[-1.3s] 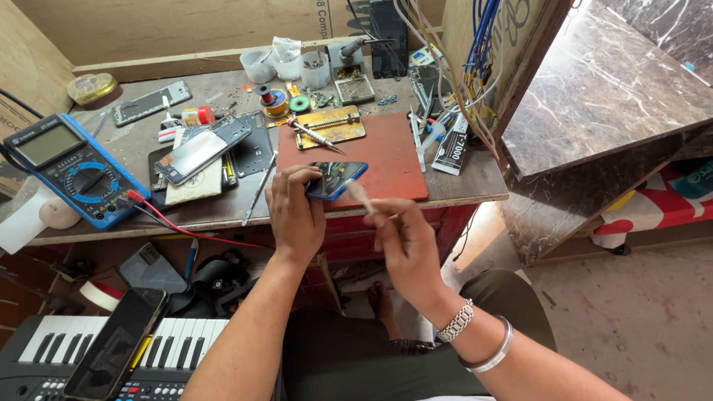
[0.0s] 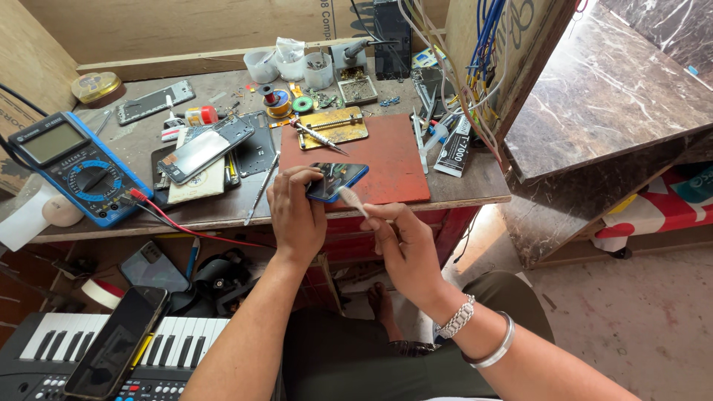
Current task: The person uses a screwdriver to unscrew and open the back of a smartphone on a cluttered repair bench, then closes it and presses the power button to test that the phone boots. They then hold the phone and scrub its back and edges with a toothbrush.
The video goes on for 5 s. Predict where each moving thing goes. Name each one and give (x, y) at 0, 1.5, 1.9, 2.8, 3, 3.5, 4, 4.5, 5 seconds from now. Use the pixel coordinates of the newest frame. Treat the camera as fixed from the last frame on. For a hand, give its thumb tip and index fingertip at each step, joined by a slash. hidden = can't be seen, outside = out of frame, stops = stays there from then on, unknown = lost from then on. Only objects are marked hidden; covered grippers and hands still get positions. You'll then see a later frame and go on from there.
pink and white toothbrush: (375, 221) (412, 221) (409, 221) (404, 224) (405, 222) (379, 256) (414, 216) (394, 216) (391, 225)
right hand: (380, 219)/(373, 206) (415, 238)/(411, 215) (424, 230)/(414, 212) (420, 233)/(409, 217) (418, 234)/(407, 218) (402, 250)/(384, 245) (425, 228)/(417, 212) (409, 232)/(399, 212) (407, 236)/(398, 216)

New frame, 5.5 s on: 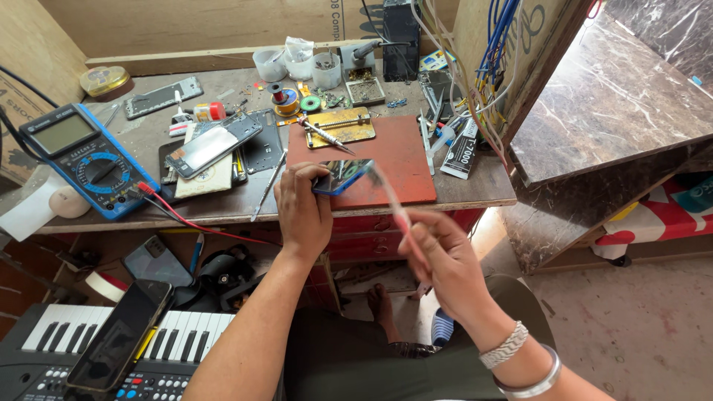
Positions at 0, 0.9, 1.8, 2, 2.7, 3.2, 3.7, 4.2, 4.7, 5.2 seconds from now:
pink and white toothbrush: (403, 224) (405, 212) (425, 207) (411, 215) (408, 212) (407, 211) (407, 210) (407, 213) (400, 214) (398, 210)
right hand: (417, 233)/(406, 217) (414, 227)/(409, 211) (435, 218)/(421, 208) (420, 225)/(416, 211) (417, 223)/(413, 211) (422, 217)/(408, 210) (411, 221)/(411, 206) (418, 222)/(400, 217) (403, 229)/(405, 211) (403, 226)/(399, 207)

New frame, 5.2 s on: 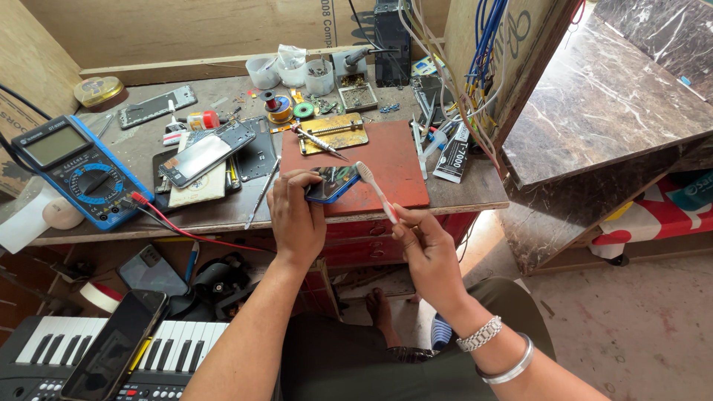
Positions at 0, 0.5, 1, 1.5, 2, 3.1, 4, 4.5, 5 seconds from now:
blue smartphone: (331, 183) (333, 184) (334, 184) (334, 182) (336, 181) (333, 180) (335, 181) (353, 197) (392, 210)
pink and white toothbrush: (392, 215) (391, 224) (399, 217) (367, 267) (387, 229) (390, 229) (387, 230) (426, 211) (434, 220)
left hand: (316, 192)/(315, 179) (318, 193)/(317, 181) (318, 195)/(318, 181) (318, 196)/(316, 179) (319, 191)/(317, 177) (318, 190)/(316, 178) (319, 189)/(317, 178) (332, 203)/(342, 190) (349, 198)/(348, 167)
right hand: (397, 230)/(393, 212) (398, 239)/(395, 219) (406, 230)/(402, 212) (381, 277)/(369, 258) (400, 246)/(391, 227) (404, 243)/(393, 223) (398, 247)/(390, 227) (436, 208)/(408, 214) (414, 242)/(408, 225)

